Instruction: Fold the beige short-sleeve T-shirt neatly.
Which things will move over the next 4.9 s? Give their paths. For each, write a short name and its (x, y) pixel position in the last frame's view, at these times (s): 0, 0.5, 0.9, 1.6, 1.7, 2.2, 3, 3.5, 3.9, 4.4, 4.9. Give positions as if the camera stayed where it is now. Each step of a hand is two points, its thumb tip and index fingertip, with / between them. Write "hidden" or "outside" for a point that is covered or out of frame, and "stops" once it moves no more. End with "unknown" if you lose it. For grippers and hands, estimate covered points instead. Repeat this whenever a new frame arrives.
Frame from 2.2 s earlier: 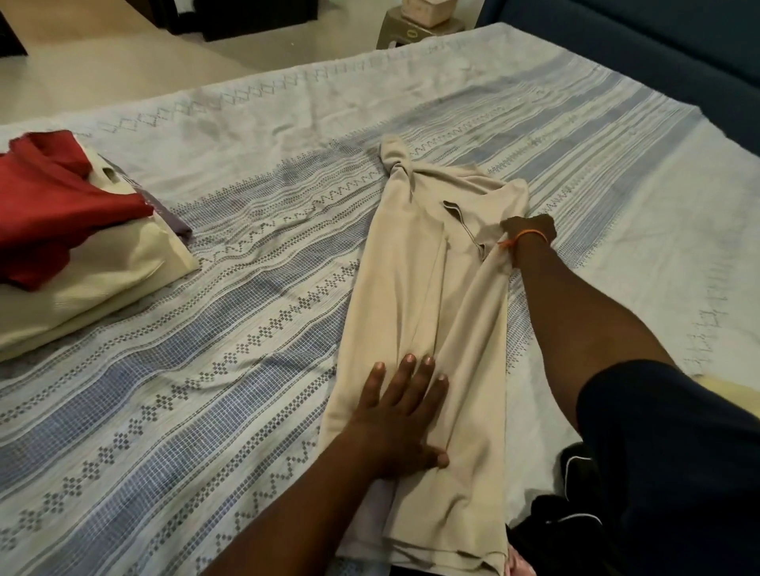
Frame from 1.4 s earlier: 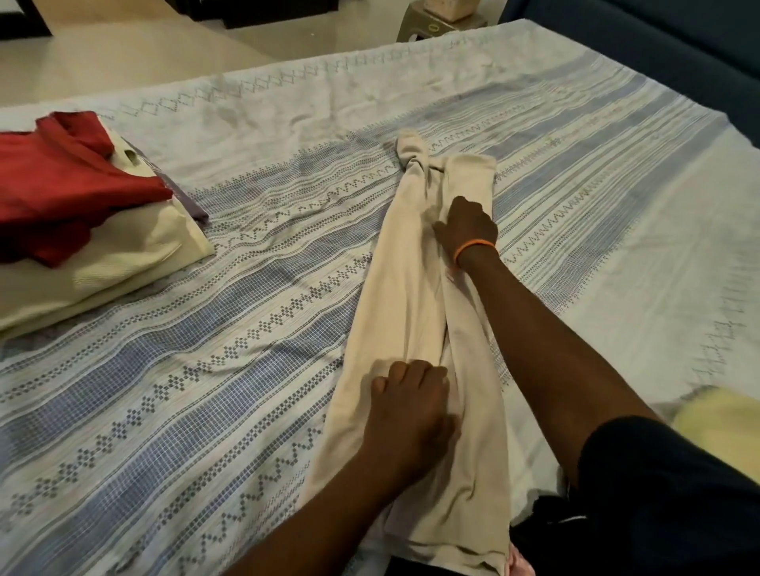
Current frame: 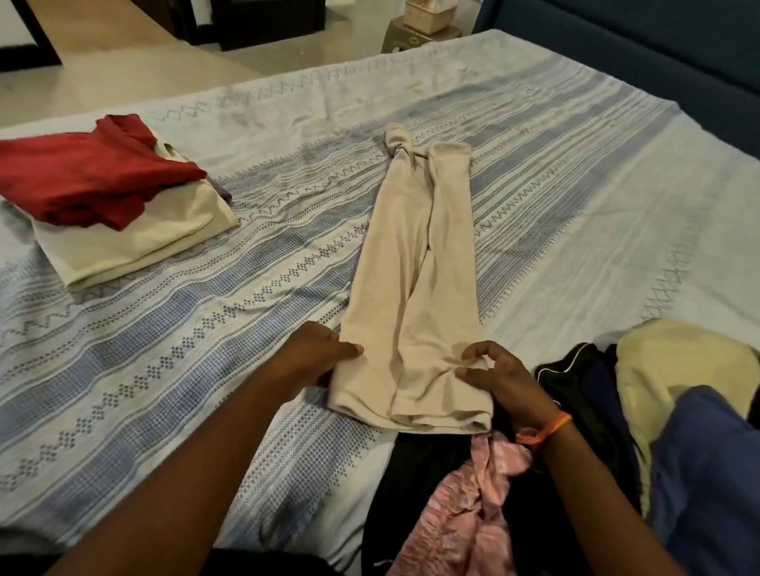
beige T-shirt: (416, 291) (426, 220) (423, 229) (388, 304) (389, 302) (389, 301) (389, 297) (421, 227) (413, 227) (416, 227) (382, 225)
left hand: (363, 348)/(355, 347) (368, 197)/(381, 219) (385, 268)/(370, 269) (312, 378)/(289, 376) (316, 366)/(292, 360) (332, 301)/(319, 313) (333, 333)/(307, 340) (373, 195)/(378, 204) (391, 174)/(357, 185) (399, 194)/(390, 191) (325, 178)/(327, 179)
right hand: (452, 374)/(462, 361) (488, 232)/(472, 243) (479, 265)/(483, 272) (425, 389)/(446, 393) (430, 367)/(447, 370) (438, 306)/(443, 318) (418, 370)/(436, 362) (484, 239)/(478, 231) (497, 186)/(482, 209) (458, 205)/(457, 218) (420, 196)/(415, 189)

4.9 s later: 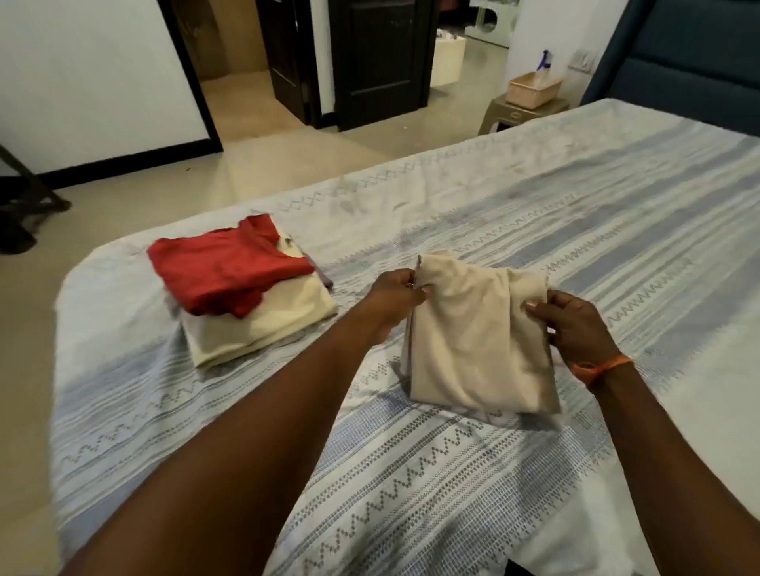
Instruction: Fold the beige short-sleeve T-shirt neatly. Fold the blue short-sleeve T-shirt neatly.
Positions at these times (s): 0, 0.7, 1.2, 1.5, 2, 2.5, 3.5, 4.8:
beige T-shirt: (481, 336) (361, 379) (397, 389) (362, 416) (320, 340) (289, 323) (300, 286) (280, 286)
left hand: (426, 288)/(428, 287) (237, 371)/(245, 374) (266, 375)/(267, 369) (173, 304)/(205, 293) (126, 167)/(179, 120) (168, 105)/(164, 88) (185, 149)/(207, 158) (334, 411)/(317, 417)
right hand: (525, 306)/(521, 298) (367, 464)/(348, 466) (336, 394)/(356, 387) (268, 354)/(321, 360) (204, 205)/(202, 156) (223, 120)/(272, 120) (187, 205)/(223, 206) outside

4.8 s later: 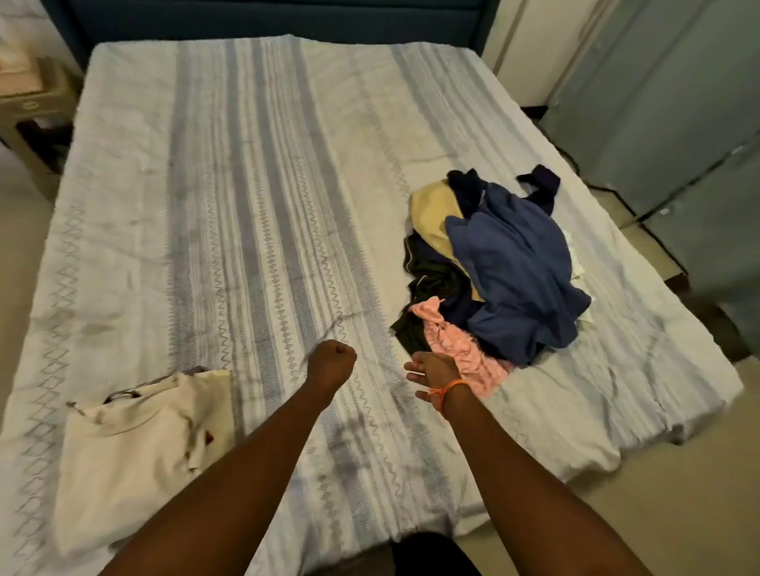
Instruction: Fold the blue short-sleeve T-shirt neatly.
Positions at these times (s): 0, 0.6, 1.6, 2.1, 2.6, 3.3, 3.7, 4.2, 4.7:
blue T-shirt: (520, 271) (530, 254) (524, 212) (425, 250) (317, 390) (288, 405) (288, 405) (288, 405) (319, 386)
pile of mixed clothes: (445, 279) (445, 279) (445, 279) (445, 279) (445, 279) (519, 238) (536, 238) (525, 234) (525, 234)
left hand: (347, 356)/(349, 362) (473, 319)/(474, 319) (546, 200)/(539, 196) (457, 218)/(462, 183) (436, 328)/(428, 315) (546, 256)/(533, 271) (555, 278)/(538, 279) (448, 367)/(414, 340) (404, 338)/(402, 342)
right hand: (415, 358)/(410, 361) (521, 314)/(559, 314) (598, 204)/(588, 191) (440, 293)/(437, 289) (474, 339)/(480, 351) (568, 246)/(543, 258) (576, 271)/(581, 283) (500, 329)/(509, 325) (413, 324)/(416, 321)

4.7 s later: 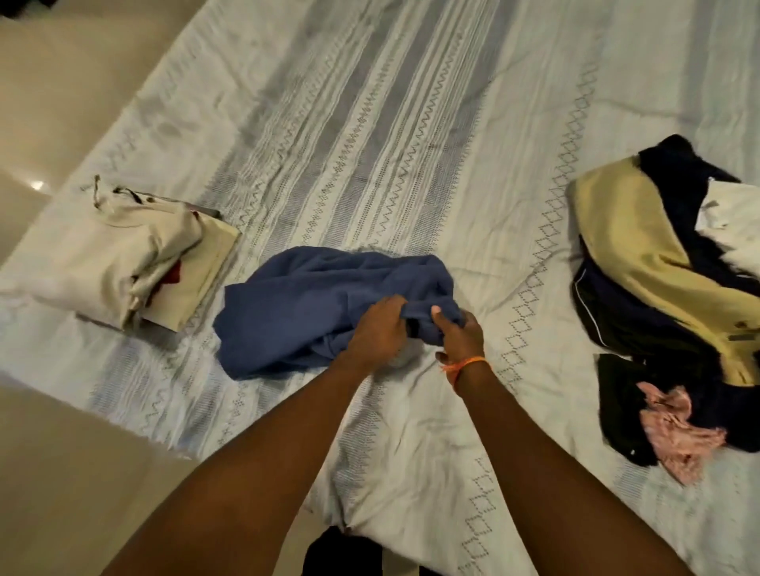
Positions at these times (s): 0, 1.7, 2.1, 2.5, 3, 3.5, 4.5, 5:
blue T-shirt: (332, 306) (397, 233) (379, 301) (381, 337) (361, 349) (371, 359) (397, 369) (412, 378)
left hand: (402, 313)/(401, 316) outside/(137, 520) (252, 553)/(277, 529) (353, 523)/(344, 520) (403, 530)/(380, 549) (480, 464)/(472, 495) (534, 470)/(510, 465) (531, 454)/(489, 452)
right hand: (429, 305)/(442, 304) outside (253, 260)/(262, 179) (344, 418)/(331, 374) (442, 392)/(433, 376) (515, 306)/(522, 276) (550, 255)/(547, 264) (573, 240)/(569, 266)

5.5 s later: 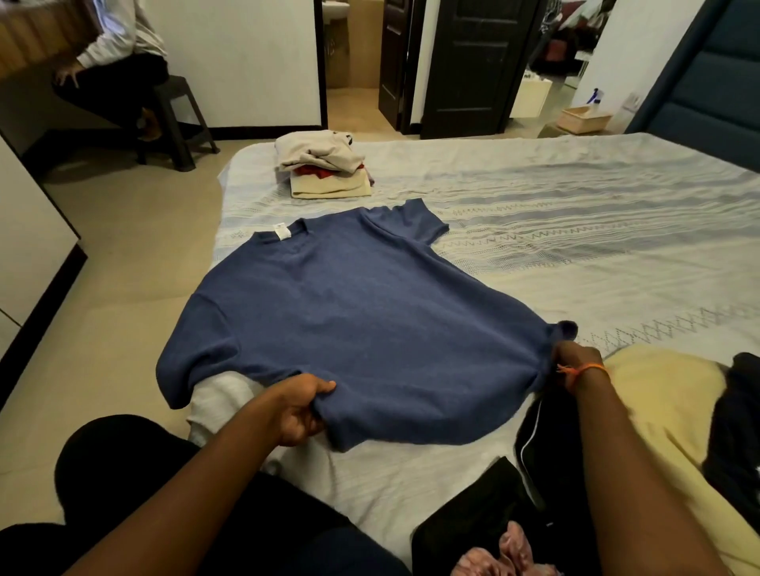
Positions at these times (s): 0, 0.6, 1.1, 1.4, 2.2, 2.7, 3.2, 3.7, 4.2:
blue T-shirt: (356, 323) (357, 327) (361, 341) (361, 332) (361, 332) (359, 314) (380, 320) (387, 324) (387, 326)
left hand: (336, 389)/(343, 391) (365, 405)/(377, 403) (323, 434)/(300, 410) (325, 447)/(323, 407) (159, 351)/(164, 377) (171, 309)/(168, 314) (252, 317)/(249, 312) (265, 342)/(273, 332) (226, 288)/(238, 267)
right hand: (555, 354)/(553, 356) (547, 363)/(549, 365) (456, 353)/(481, 339) (420, 361)/(452, 340) (189, 391)/(209, 329) (194, 370)/(215, 326) (261, 289)/(268, 314) (306, 307)/(304, 313) (309, 299)/(328, 303)

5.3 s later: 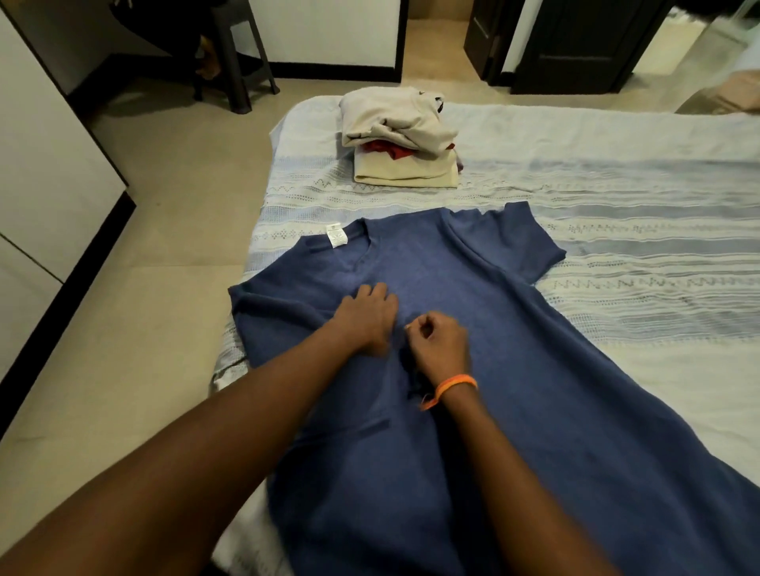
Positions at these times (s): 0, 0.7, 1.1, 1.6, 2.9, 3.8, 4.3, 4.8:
blue T-shirt: (457, 392) (417, 350) (418, 345) (428, 371) (442, 392) (424, 412) (412, 433) (413, 442)
left hand: (395, 336)/(398, 299) (453, 344)/(475, 255) (455, 345)/(477, 255) (458, 309)/(432, 253) (481, 268)/(503, 256) (423, 303)/(432, 296) (446, 410)/(424, 426) (443, 439)/(427, 454)
right hand: (421, 317)/(423, 327) (518, 235)/(542, 231) (496, 203)/(508, 199) (487, 324)/(487, 309) (596, 368)/(606, 364) (620, 552)/(613, 506) (597, 562)/(599, 545) outside

